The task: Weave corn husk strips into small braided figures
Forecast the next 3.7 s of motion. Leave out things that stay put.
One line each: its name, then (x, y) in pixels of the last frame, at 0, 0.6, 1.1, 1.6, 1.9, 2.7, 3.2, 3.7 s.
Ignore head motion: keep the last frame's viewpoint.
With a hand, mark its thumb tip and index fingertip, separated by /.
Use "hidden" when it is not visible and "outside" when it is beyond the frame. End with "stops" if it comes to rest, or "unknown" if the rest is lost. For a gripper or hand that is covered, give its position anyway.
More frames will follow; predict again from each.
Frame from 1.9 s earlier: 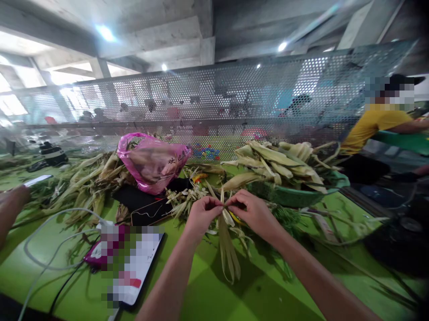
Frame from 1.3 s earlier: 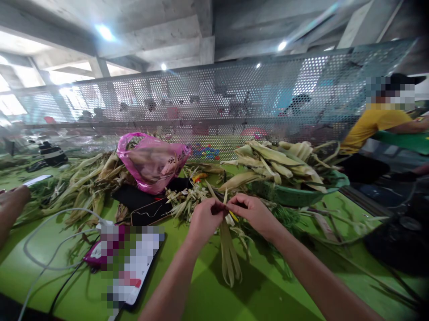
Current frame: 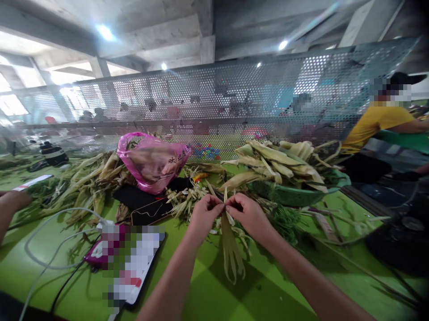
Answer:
left hand: (224, 205)/(221, 205) (225, 203)/(220, 206) (224, 203)/(216, 201) (227, 210)/(223, 203) (229, 212)/(224, 203) (220, 209)/(224, 206) (227, 207)/(225, 209) (226, 205)/(223, 205)

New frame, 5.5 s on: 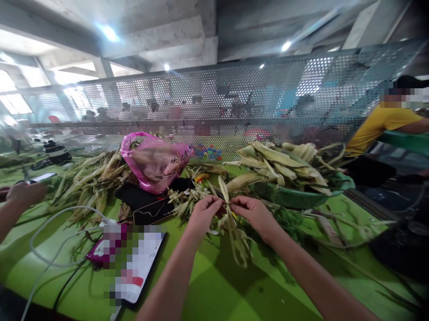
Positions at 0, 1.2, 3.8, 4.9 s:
pale corn husk strip braid: (229, 212) (225, 214) (210, 205) (217, 208)
scissors with red and yellow handles: (236, 216) (236, 216) (246, 234) (248, 228)
left hand: (222, 202)/(224, 206) (229, 203)/(225, 209) (212, 194)/(210, 202) (219, 197)/(218, 205)
right hand: (228, 206)/(226, 207) (230, 208)/(232, 214) (248, 239)/(236, 223) (244, 229)/(239, 225)

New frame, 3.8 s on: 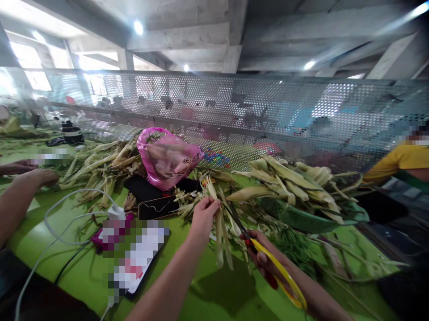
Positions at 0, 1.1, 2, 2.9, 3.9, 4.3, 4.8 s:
pale corn husk strip braid: (219, 211) (226, 215) (240, 220) (253, 218) (241, 212) (241, 211) (236, 209)
scissors with red and yellow handles: (253, 247) (256, 241) hidden (260, 228) stops
left hand: (222, 200)/(219, 208) (230, 205)/(226, 212) (232, 210)/(224, 205) (249, 222)/(249, 231) (239, 211)/(243, 217) (238, 212)/(240, 218) (234, 209)/(233, 215)
right hand: (256, 253)/(242, 234) (251, 241)/(245, 237) (259, 230)/(252, 225) (293, 219)/(288, 214) (269, 254)/(267, 254) (276, 237)/(274, 235) (278, 226)/(275, 221)

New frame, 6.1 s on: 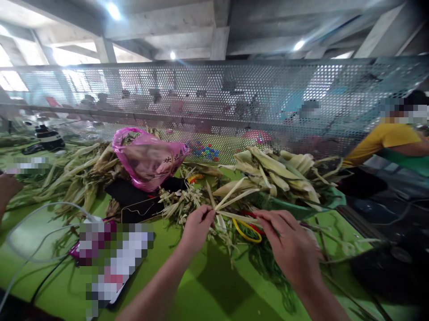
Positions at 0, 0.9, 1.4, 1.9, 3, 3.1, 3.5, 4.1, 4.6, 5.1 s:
pale corn husk strip braid: (219, 210) (215, 207) (215, 207) (210, 204) (236, 222) (231, 220) (225, 214) (217, 213) (237, 228) (239, 229)
left hand: (214, 211)/(214, 220) (211, 207)/(211, 217) (212, 207)/(215, 212) (210, 205)/(211, 211) unknown
right hand: (261, 219)/(255, 213) (252, 223)/(252, 223) (250, 225)/(249, 226) (248, 226)/(246, 227) (238, 229)/(231, 222) (240, 229)/(233, 221) (232, 228)/(233, 224) (226, 239)/(227, 247) (248, 221)/(243, 223) (238, 224)/(237, 238)

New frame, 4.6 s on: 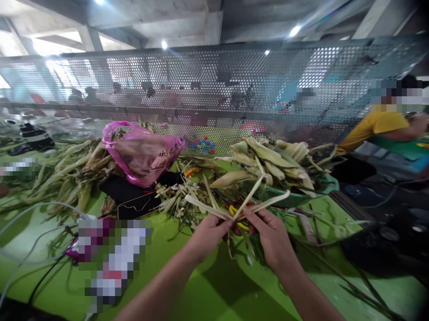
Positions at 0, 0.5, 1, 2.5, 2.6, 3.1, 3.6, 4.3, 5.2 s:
pale corn husk strip braid: (234, 218) (236, 219) (237, 226) (229, 213) (230, 215) (214, 244) (226, 210) (220, 213) (221, 216)
left hand: (238, 221)/(238, 228) (237, 220)/(238, 226) (244, 234)/(237, 231) (228, 213)/(230, 211) (229, 214)/(230, 212) (230, 229)/(235, 226) (222, 214)/(222, 207) (220, 205)/(217, 208) (223, 208)/(217, 201)
right hand: (245, 210)/(240, 213) (235, 214)/(234, 228) (240, 214)/(241, 218) (241, 210)/(236, 215) (238, 213)/(233, 218) (220, 243)/(209, 238) (237, 217)/(236, 216) (230, 219)/(229, 217) (230, 225)/(223, 223)

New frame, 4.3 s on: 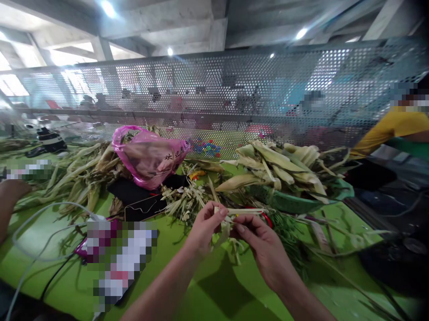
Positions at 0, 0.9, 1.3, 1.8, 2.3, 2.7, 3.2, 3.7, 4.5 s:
pale corn husk strip braid: (227, 218) (228, 221) (236, 213) (239, 219) (244, 223) (230, 213) (224, 211) (236, 221) (232, 217)
left hand: (227, 210)/(223, 213) (230, 213)/(224, 205) (235, 219)/(231, 215) (238, 223)/(233, 221) (246, 226)/(234, 224) (234, 219)/(225, 219) (226, 213)/(217, 214) (239, 226)/(233, 223) (236, 215)/(229, 221)
right hand: (237, 223)/(237, 222) (238, 231)/(230, 227) (242, 223)/(238, 222) (241, 221)/(240, 219) (242, 224)/(240, 222) (237, 224)/(240, 228) (235, 222)/(229, 222) (238, 225)/(235, 221) (237, 228)/(241, 223)

